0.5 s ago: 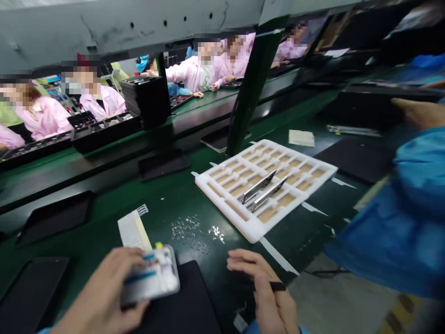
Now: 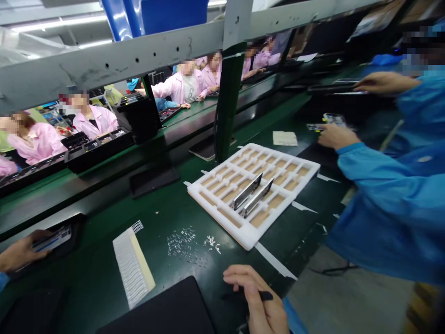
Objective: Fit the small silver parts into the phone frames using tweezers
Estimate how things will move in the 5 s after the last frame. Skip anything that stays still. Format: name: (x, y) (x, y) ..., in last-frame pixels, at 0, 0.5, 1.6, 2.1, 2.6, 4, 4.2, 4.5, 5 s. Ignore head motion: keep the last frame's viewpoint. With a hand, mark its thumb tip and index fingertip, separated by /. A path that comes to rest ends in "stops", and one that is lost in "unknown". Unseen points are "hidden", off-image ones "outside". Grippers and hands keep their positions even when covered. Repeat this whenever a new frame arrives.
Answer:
black tweezers: (250, 296) (243, 287) (233, 260) (230, 259) (234, 285) (215, 300) (214, 307) (215, 319) (208, 316)
phone frame with blue strips: (257, 199) (257, 199) hidden hidden (189, 333) outside outside (186, 333) (179, 326)
left hand: (55, 235)/(56, 236) (209, 203)/(202, 199) unknown
right hand: (247, 279)/(226, 285) (254, 276)/(226, 276) (220, 255)/(217, 253) (215, 252)/(215, 253) (209, 284)/(206, 284) (199, 303)/(194, 303) (200, 311)/(191, 306) (198, 315)/(188, 308) (196, 311)/(188, 313)

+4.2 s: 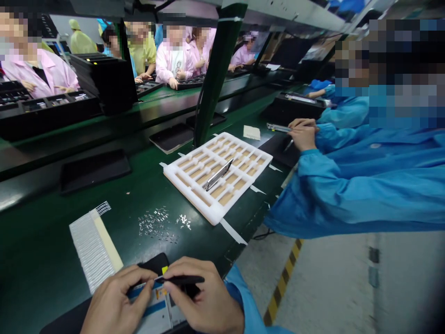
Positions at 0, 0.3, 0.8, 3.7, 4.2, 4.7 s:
black tweezers: (183, 279) (182, 290) (176, 288) (181, 288) (209, 251) (207, 243)
phone frame with blue strips: (153, 306) (152, 307) (147, 305) (155, 306) (134, 272) (74, 178)
left hand: (153, 281)/(157, 279) (150, 281)/(158, 271) (134, 264)/(136, 257) unknown
right hand: (169, 285)/(161, 283) (166, 289)/(157, 285) (165, 286)/(157, 289) (173, 293)/(162, 276) (225, 233)/(199, 242) (220, 235)/(192, 239)

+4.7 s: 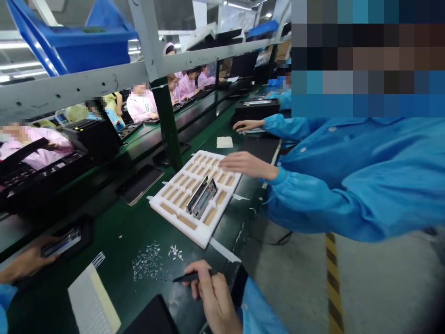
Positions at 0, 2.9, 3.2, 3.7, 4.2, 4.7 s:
black tweezers: (193, 276) (189, 275) (170, 324) (163, 329) (165, 331) outside
phone frame with blue strips: (63, 244) (13, 289) stops
phone frame with blue strips: (206, 199) hidden hidden outside outside outside
right hand: (201, 264)/(182, 274) (172, 276)/(175, 275) outside outside outside outside

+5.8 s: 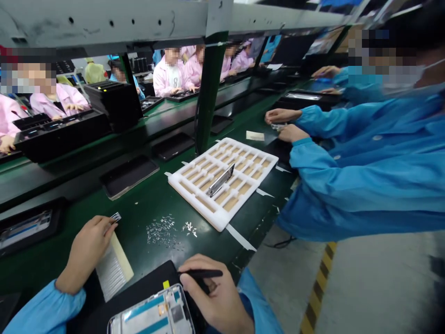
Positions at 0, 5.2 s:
black tweezers: (202, 273) (213, 246)
right hand: (184, 273)/(177, 274) (199, 243)/(196, 241)

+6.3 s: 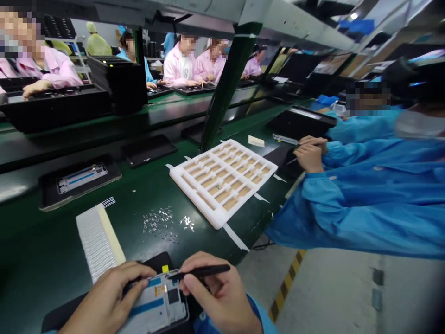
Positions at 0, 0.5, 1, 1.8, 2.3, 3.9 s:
black tweezers: (202, 271) (180, 270) (182, 269) (182, 287) (203, 259) hidden
left hand: (150, 276)/(160, 274) (150, 277)/(160, 276) (152, 277)/(157, 280) (140, 282)/(154, 268) (111, 211)/(108, 210) unknown
right hand: (185, 271)/(181, 270) (166, 276)/(161, 276) (166, 273)/(162, 275) (167, 285)/(157, 282) (192, 257)/(186, 256) (170, 294)/(161, 304)

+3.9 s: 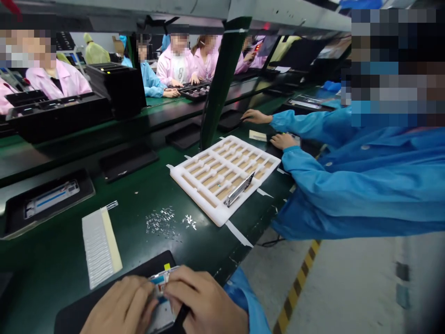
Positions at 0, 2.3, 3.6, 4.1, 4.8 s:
black tweezers: hidden (224, 259) (208, 236) (199, 234) (185, 274)
phone frame with blue strips: (159, 302) (116, 161) (101, 171) stops
phone frame with blue strips: (240, 188) (240, 188) hidden hidden (155, 301)
right hand: (174, 291)/(165, 300) (234, 248)/(207, 253) (196, 234)/(195, 233) (188, 232)/(187, 231) (174, 278)/(169, 278)

